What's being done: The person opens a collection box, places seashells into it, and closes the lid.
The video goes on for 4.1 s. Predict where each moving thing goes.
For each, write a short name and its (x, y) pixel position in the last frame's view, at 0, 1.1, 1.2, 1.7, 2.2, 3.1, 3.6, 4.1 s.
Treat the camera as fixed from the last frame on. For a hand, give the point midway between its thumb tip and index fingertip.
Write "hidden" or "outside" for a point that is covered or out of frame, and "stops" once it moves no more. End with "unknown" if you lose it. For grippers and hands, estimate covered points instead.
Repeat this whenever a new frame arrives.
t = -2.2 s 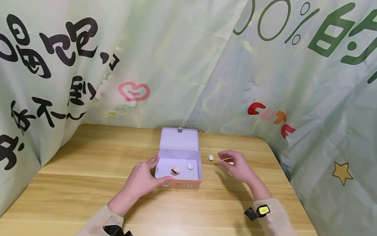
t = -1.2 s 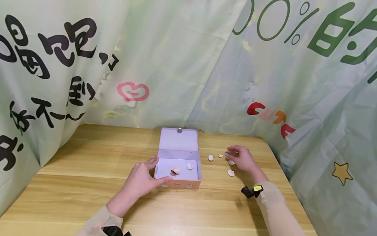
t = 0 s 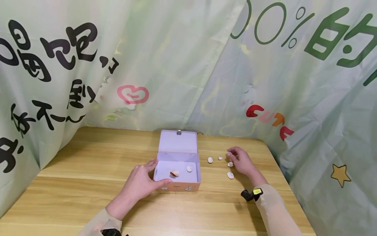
grey patterned seashell: (229, 154) (217, 151) (215, 150) (208, 151) (200, 155) (185, 163) (181, 164) (185, 174)
right hand: (232, 153) (218, 149) (216, 150) (208, 152) (201, 156) (185, 165) (181, 168) (184, 164)

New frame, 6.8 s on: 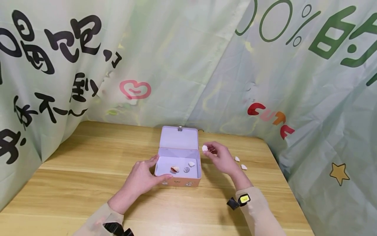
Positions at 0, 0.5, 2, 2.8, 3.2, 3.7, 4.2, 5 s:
round white seashell: (205, 148) (193, 150) (178, 158) (183, 161) stops
right hand: (206, 149) (194, 151) (179, 161) (200, 156) (218, 157) (226, 155) (222, 155) (219, 151)

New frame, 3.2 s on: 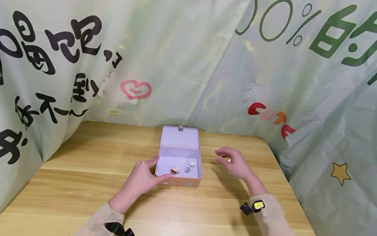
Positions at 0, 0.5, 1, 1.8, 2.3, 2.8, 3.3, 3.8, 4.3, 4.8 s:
small white seashell: (221, 154) (221, 154) (221, 154) (218, 151) (209, 147) (197, 149) (186, 154) (181, 155) (179, 156) (178, 158)
right hand: (219, 157) (227, 155) (223, 155) (220, 151) (210, 148) (197, 151) (186, 157) (181, 157) (179, 158) (178, 160)

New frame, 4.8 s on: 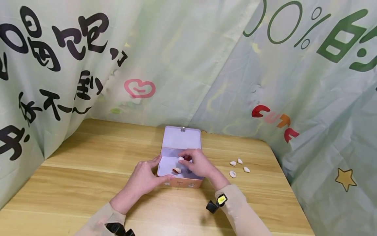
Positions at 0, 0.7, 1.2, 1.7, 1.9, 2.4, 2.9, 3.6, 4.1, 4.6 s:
small white seashell: (181, 159) (174, 163) stops
oval white seashell: (233, 163) (233, 163) (233, 163) (233, 163) (233, 163) (233, 163) (234, 163) (235, 161) (230, 158) (225, 157)
right hand: (181, 160) (185, 159) (203, 155) (225, 157) (231, 158) (237, 161) (237, 163) (235, 162) (231, 160) (226, 158)

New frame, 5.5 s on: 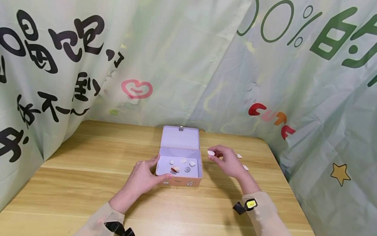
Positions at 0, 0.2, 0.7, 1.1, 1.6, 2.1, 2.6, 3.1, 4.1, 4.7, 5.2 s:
oval white seashell: (211, 153) (207, 152) (196, 152) (189, 153) (183, 154) (180, 157) (184, 172) stops
right hand: (211, 154) (207, 154) (195, 154) (189, 156) (183, 157) (180, 161) (182, 159) (195, 157) (232, 164) (232, 174) (233, 173)

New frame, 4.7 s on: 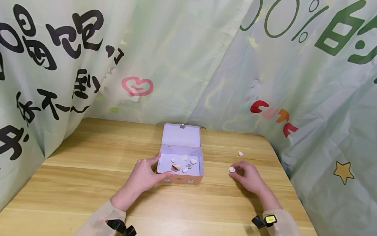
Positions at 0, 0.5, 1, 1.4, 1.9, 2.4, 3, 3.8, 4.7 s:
large white seashell: (232, 169) (232, 169) (232, 166) (229, 163) (223, 159) (214, 155) (199, 151) (182, 153) (177, 154)
right hand: (234, 172) (234, 171) (235, 168) (231, 164) (224, 161) (215, 157) (200, 154) (183, 156) (179, 157)

